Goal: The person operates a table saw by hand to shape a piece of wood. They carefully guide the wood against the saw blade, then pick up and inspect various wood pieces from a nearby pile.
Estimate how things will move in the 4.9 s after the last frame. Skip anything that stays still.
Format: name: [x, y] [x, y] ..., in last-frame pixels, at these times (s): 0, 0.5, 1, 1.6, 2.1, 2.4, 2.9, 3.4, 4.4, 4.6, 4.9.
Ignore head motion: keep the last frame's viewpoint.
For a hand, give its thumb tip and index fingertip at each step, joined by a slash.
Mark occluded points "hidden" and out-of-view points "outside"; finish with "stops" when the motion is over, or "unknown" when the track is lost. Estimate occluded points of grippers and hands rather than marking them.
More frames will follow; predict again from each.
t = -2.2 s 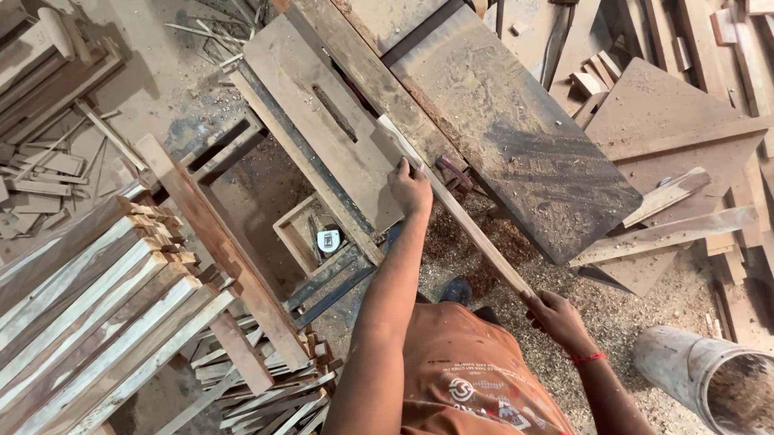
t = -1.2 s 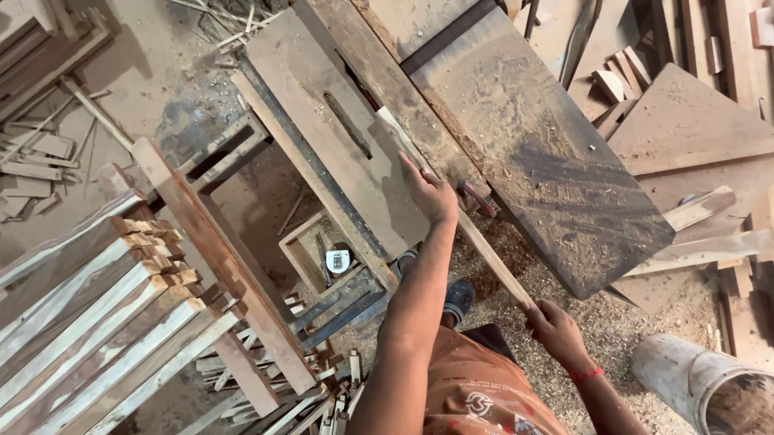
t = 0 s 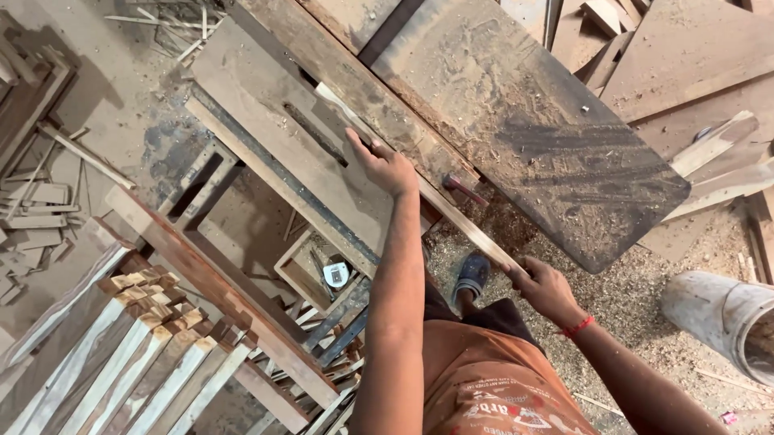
pale grooved wooden strip: [422, 184] [410, 185] [408, 189] [401, 175] [385, 164] [380, 163] [372, 156] [366, 155] [370, 148] stops
left hand: [373, 144]/[344, 131] [360, 144]/[334, 132] [355, 148]/[335, 135] [353, 134]/[326, 119] [337, 123]/[310, 110] [333, 122]/[302, 104] [333, 118]/[300, 100] [326, 114]/[292, 95] [321, 103]/[291, 86] stops
right hand: [509, 267]/[513, 277] [499, 266]/[505, 271] [499, 272]/[504, 277] [488, 262]/[494, 270] [475, 250]/[483, 262] [467, 242]/[478, 254] [425, 231]/[456, 183] [371, 174]/[400, 131] [363, 163]/[392, 114] stops

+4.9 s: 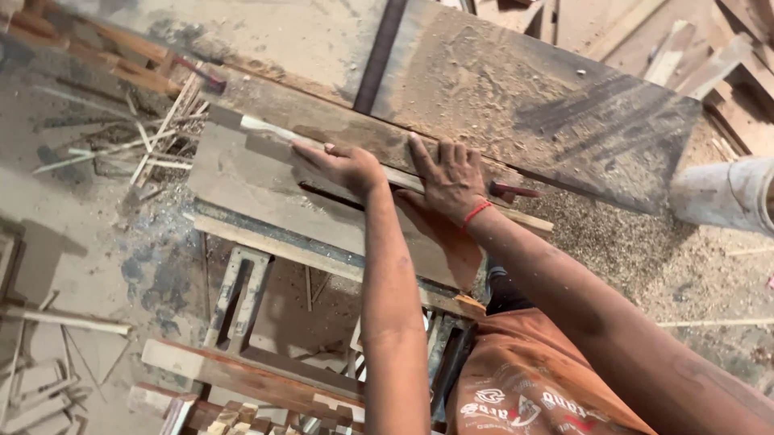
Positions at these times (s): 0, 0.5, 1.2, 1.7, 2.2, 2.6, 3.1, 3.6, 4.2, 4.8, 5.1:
pale grooved wooden strip: [397, 176] [387, 178] [390, 179] [386, 179] [387, 179] [380, 174] [380, 173] [374, 166] [363, 164] [356, 156] [340, 150]
left hand: [330, 151]/[291, 146] [331, 152]/[294, 147] [328, 146]/[291, 145] [327, 143]/[289, 143] [326, 140]/[288, 141] [322, 138]/[284, 141] [321, 137]/[283, 141] [326, 136]/[289, 137] [320, 135]/[285, 134] [316, 128]/[281, 125] [316, 124]/[279, 121]
right hand: [399, 194]/[414, 136] [403, 189]/[407, 137] [399, 200]/[412, 140] [399, 197]/[410, 138] [398, 197]/[411, 137] [395, 190]/[402, 136] [395, 184]/[401, 132] [394, 182]/[399, 126] [393, 190]/[402, 131] [389, 183]/[402, 120] [386, 184]/[397, 116]

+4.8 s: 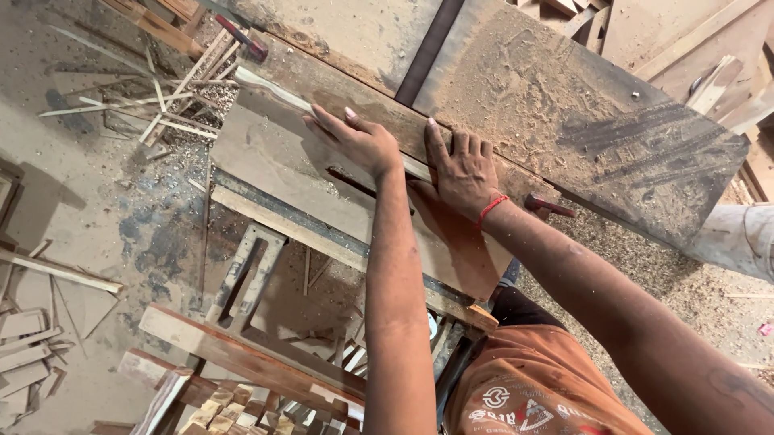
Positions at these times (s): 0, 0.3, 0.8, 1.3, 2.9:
pale grooved wooden strip: [382, 149] [367, 139] [335, 124] [320, 110] [339, 131]
left hand: [345, 113]/[310, 104] [345, 109]/[308, 99] [323, 101]/[288, 92] [324, 94]/[289, 87] [307, 159]/[281, 152]
right hand: [411, 181]/[436, 119] [408, 182]/[432, 115] [454, 196]/[423, 162] [436, 189]/[410, 162] [419, 165]/[393, 137]

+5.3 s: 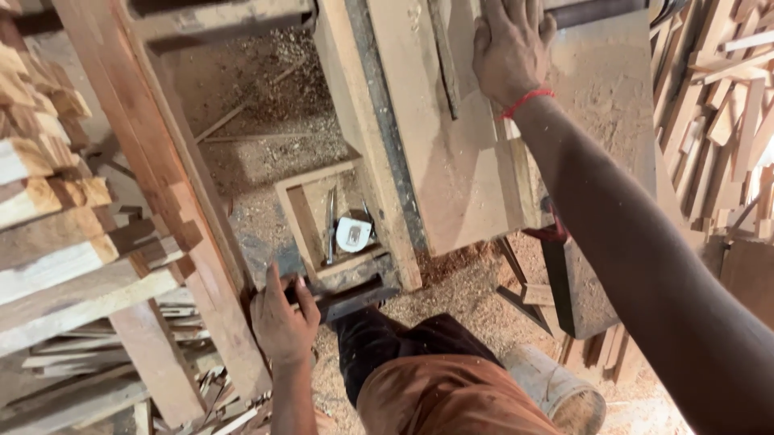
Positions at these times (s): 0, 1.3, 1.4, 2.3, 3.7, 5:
pale grooved wooden strip: [486, 12] outside outside outside outside outside
right hand: [482, 24]/outside [476, 30]/outside [476, 29]/outside [473, 14]/outside [468, 1]/outside outside

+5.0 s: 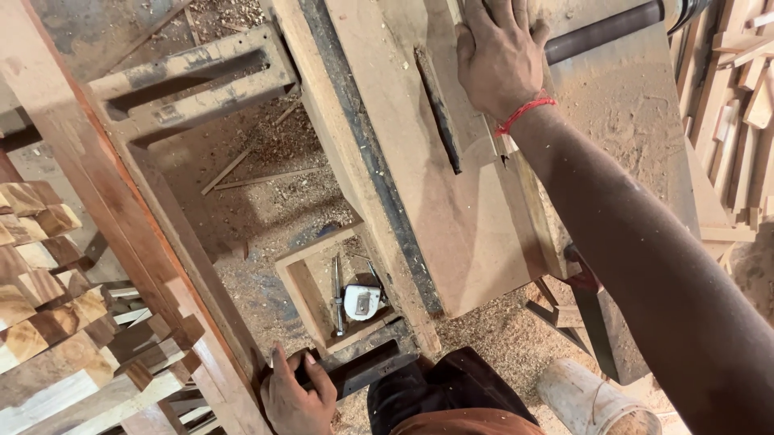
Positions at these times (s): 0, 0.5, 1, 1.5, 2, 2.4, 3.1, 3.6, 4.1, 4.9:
pale grooved wooden strip: [460, 10] [461, 4] outside outside outside outside outside [2, 349] outside hidden
left hand: [304, 359]/[274, 343] [307, 357]/[276, 341] [309, 357]/[275, 341] [301, 274]/[278, 253] outside outside [265, 58]/[279, 34] outside/[140, 397] outside outside
right hand: [466, 34]/outside [466, 29]/outside [462, 23]/outside [464, 48]/outside [461, 68]/[464, 20] [461, 61]/[466, 9] [459, 81]/[411, 69] [277, 383]/[239, 350] outside [70, 360]/[56, 336]

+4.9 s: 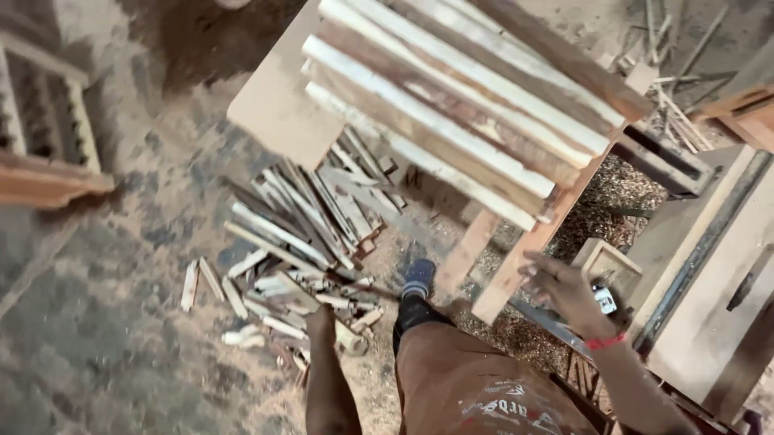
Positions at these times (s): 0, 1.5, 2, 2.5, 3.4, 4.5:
brown wooden strip: hidden [594, 390] outside outside outside outside
left hand: [329, 300]/[325, 310] [592, 355]/[591, 354] outside outside outside/[705, 420] [719, 402]/[718, 373]
right hand: [537, 272]/[527, 256] outside outside outside outside outside

